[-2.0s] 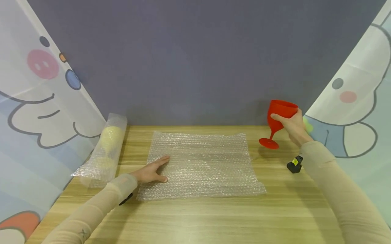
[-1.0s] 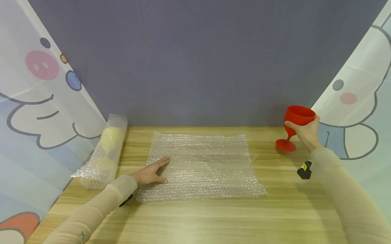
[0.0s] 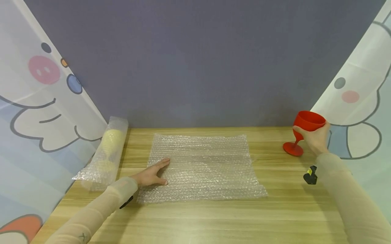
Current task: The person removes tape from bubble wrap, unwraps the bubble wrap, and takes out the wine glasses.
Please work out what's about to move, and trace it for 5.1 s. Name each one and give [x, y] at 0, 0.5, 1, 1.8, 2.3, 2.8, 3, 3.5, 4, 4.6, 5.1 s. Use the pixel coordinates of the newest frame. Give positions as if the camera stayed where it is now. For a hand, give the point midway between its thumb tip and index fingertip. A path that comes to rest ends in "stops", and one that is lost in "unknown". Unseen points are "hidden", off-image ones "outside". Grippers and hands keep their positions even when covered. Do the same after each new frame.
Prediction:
clear bubble wrap sheet: [202, 167] [202, 167] [202, 167] [202, 167] [202, 167] [202, 167] [202, 167] [200, 167] [200, 167] [205, 159] [205, 154]
right hand: [315, 122] [316, 122] [315, 123] [315, 125] [325, 124] [264, 146] [248, 163] [242, 184] [243, 188] [246, 177] [244, 172]

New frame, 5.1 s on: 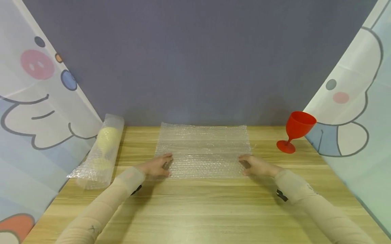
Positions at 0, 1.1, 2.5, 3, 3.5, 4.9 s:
clear bubble wrap sheet: [102, 154] [102, 154] [106, 151] [107, 152] [109, 152] [115, 144]
yellow plastic wine glass: [106, 145] [106, 145] [107, 143] [108, 143] [110, 143] [114, 135]
left hand: [170, 168] [145, 159] [90, 157] [92, 157] [94, 157] [105, 151]

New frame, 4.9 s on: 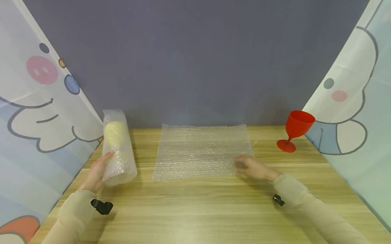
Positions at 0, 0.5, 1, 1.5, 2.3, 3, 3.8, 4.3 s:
clear bubble wrap sheet: [118, 147] [137, 146] [158, 153] [177, 154] [199, 161] [212, 168] stops
yellow plastic wine glass: [117, 138] [137, 136] [160, 142] [178, 144] [199, 151] [210, 156] stops
left hand: [108, 154] [127, 153] [148, 159] [168, 160] [194, 167] [206, 175] [197, 166] [208, 146]
right hand: [236, 167] [234, 165] [232, 165] [228, 165] [207, 166] [221, 174] stops

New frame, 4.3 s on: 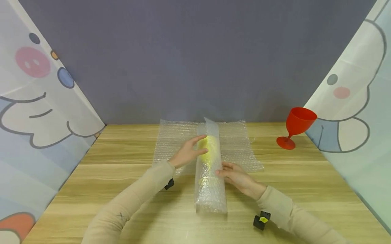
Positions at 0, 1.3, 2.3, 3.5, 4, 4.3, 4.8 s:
left hand: [206, 143] [213, 147] stops
right hand: [218, 170] [208, 147] [211, 149] [211, 150] [212, 147] [214, 146] [214, 144]

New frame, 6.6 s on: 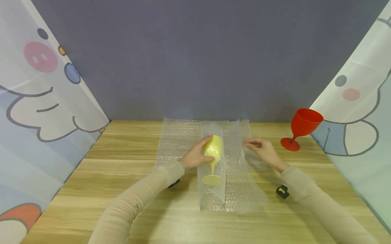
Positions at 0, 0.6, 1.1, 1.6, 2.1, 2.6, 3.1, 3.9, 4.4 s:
clear bubble wrap sheet: [226, 168] [228, 168] [226, 169] [224, 169] [221, 169] [221, 168] [222, 169] [220, 168] [217, 168]
yellow plastic wine glass: [213, 153] [213, 153] [212, 153] [209, 153] [205, 153] [203, 153] [205, 152] [202, 153] [196, 152]
left hand: [214, 148] [214, 148] [212, 148] [206, 148] [198, 149] [194, 151] [209, 172] [203, 187] [190, 186]
right hand: [247, 144] [229, 154] [232, 167] stops

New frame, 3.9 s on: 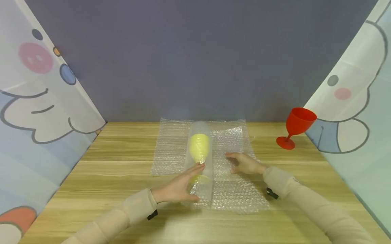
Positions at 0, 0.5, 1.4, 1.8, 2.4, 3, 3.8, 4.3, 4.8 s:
clear bubble wrap sheet: [218, 167] [215, 167] [211, 167] [209, 167] [203, 168] [202, 168] stops
yellow plastic wine glass: [199, 152] [194, 152] [189, 153] stops
left hand: [201, 186] [188, 185] [168, 187] [162, 187] [149, 184] [138, 184] [138, 184] [162, 165] [163, 168]

